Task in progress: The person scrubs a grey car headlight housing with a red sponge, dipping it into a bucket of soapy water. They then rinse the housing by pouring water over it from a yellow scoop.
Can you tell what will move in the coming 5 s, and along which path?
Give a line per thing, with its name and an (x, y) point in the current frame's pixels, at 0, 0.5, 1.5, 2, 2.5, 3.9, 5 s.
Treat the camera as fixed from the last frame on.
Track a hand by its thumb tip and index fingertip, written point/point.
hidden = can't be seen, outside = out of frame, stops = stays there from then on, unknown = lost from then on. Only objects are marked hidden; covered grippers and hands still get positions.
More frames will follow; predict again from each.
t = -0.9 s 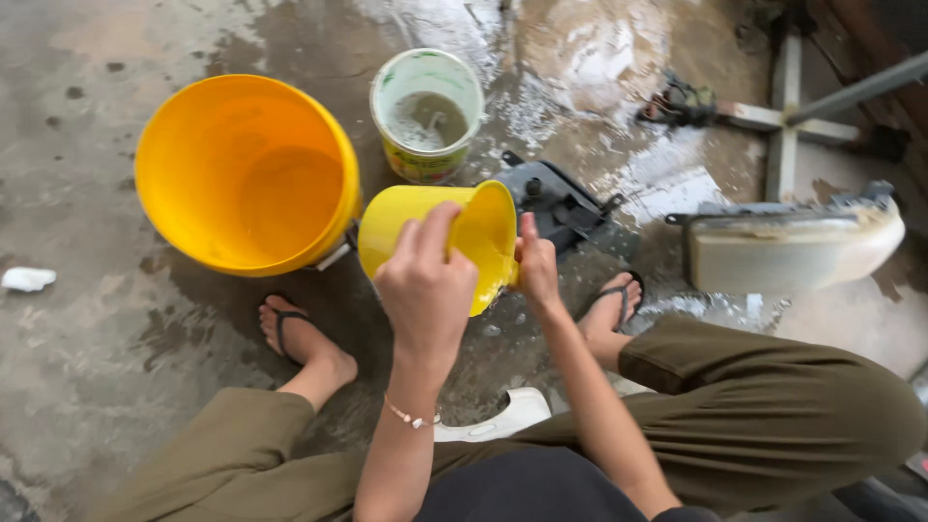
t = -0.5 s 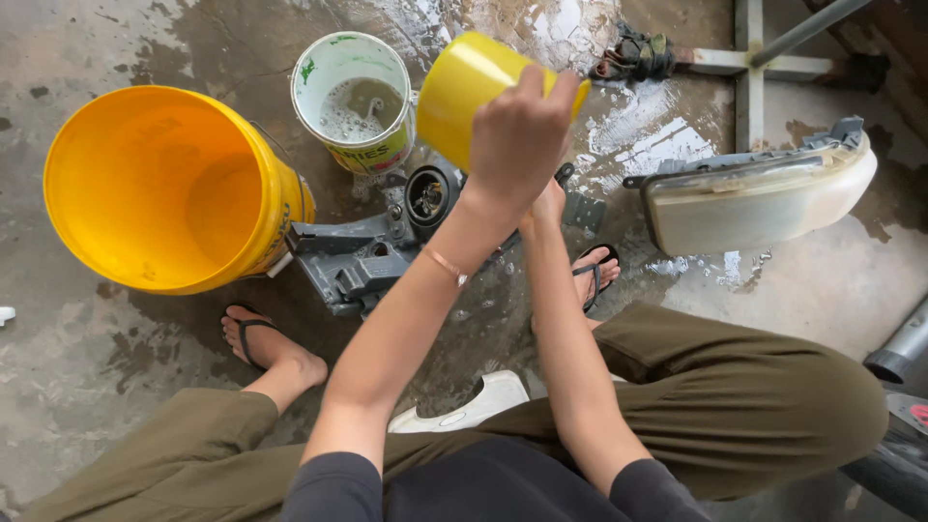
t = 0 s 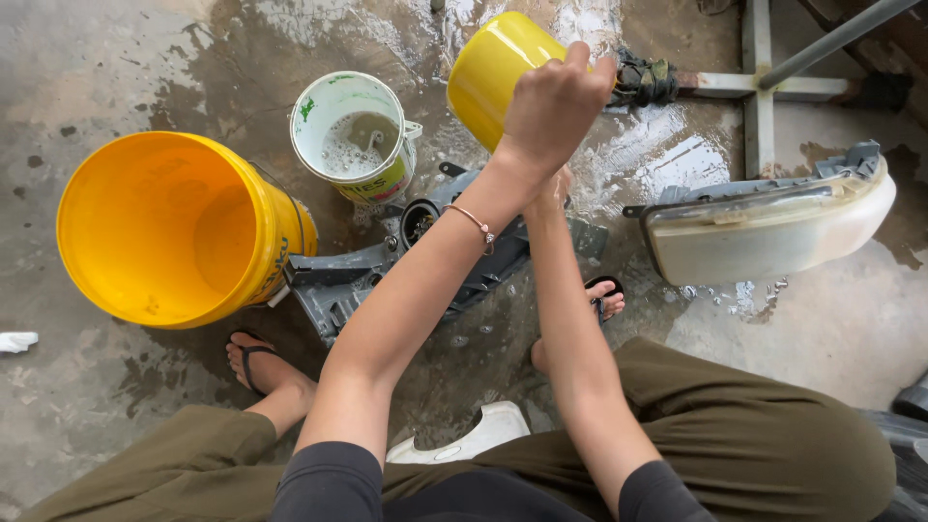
yellow plastic water scoop: (515, 84) (528, 74) (220, 220) (233, 264) (103, 257) (592, 179) (563, 168)
left hand: (582, 68)/(585, 82) (540, 111)/(513, 48) (427, 290)/(420, 279) (402, 291)/(393, 283) (287, 313)/(282, 303) (518, 256)/(544, 235) (491, 241)/(508, 229)
right hand: (546, 148)/(545, 140) (531, 112)/(521, 100) (251, 225)/(256, 220) (254, 259)/(267, 258) (188, 263)/(223, 270) (607, 239)/(621, 220) (597, 255)/(597, 220)

